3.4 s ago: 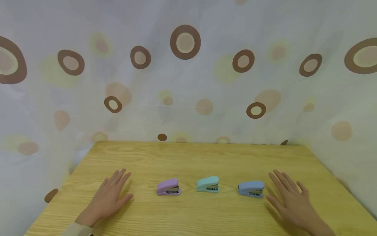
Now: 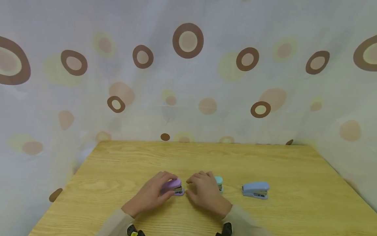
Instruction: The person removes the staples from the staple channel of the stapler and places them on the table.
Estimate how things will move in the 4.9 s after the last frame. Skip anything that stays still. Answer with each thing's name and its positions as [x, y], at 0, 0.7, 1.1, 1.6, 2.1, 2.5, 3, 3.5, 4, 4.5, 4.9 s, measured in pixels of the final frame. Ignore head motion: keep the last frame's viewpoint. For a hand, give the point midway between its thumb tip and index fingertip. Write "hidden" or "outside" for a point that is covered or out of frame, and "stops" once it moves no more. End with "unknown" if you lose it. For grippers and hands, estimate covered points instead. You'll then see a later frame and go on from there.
purple stapler: [173, 188] [175, 188] [175, 188] [173, 187] [169, 187] [165, 189] [162, 189] [166, 189] stops
left hand: [181, 183] [184, 182] [184, 182] [180, 180] [169, 177] [161, 179] [159, 182] [169, 181] [172, 186] stops

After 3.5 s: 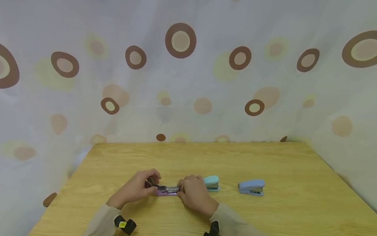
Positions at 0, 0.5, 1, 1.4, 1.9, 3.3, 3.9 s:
left hand: [166, 182] [168, 186] [169, 189] [169, 189] [168, 190] [165, 190] [163, 189]
right hand: [182, 187] [182, 187] [182, 187] [182, 187] [182, 188] [173, 189] [175, 188]

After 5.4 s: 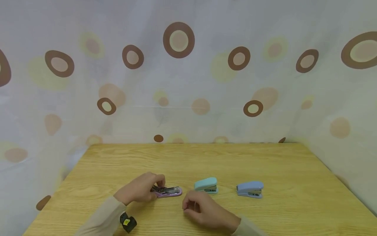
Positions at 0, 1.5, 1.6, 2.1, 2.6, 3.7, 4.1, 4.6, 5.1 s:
purple stapler: [164, 192] [151, 189] stops
left hand: [164, 188] [185, 177] [188, 177] [207, 176] [213, 179] [214, 180] [215, 180] [214, 179] [209, 177]
right hand: [188, 206] [200, 191] [204, 185] [218, 170] [221, 175] [220, 187] stops

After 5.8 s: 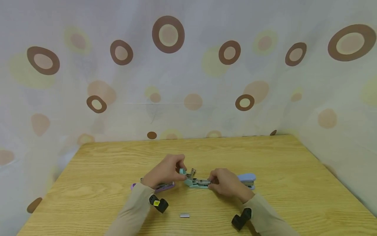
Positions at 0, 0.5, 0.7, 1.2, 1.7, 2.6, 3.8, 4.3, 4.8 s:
silver strip of staples: hidden hidden hidden hidden hidden hidden [196, 203] [195, 212] [199, 213]
right hand: [212, 182] [212, 183] [213, 183] [208, 181] [207, 181] [209, 178] [198, 202] [198, 209] [201, 201]

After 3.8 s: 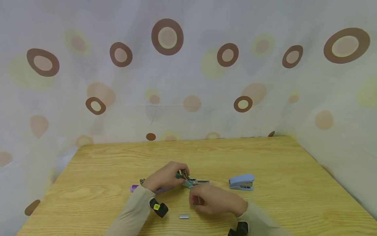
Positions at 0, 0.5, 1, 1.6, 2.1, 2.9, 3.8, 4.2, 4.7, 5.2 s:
silver strip of staples: [196, 204] [195, 213] [199, 214] stops
left hand: [192, 176] [192, 176] [194, 173] [204, 172] [224, 175] [248, 177] [250, 177] [250, 177] [251, 179] [247, 174]
right hand: [197, 203] [197, 210] [200, 202] [227, 177] [245, 171] [249, 181] [248, 181] [250, 183] stops

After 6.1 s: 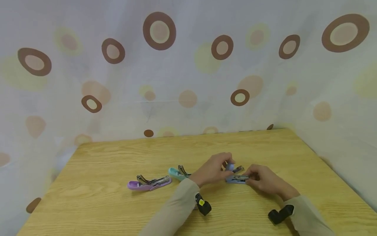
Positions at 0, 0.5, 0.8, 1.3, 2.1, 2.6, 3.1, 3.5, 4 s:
blue stapler: [235, 176] [231, 176] [229, 177] stops
silver strip of staples: hidden hidden hidden hidden hidden hidden [246, 175] [242, 172] [218, 197]
left hand: [235, 169] [225, 169] [220, 171] stops
right hand: [247, 177] [247, 177] [246, 176] [244, 175] [244, 176] [247, 174] [246, 172] [241, 169] [218, 194]

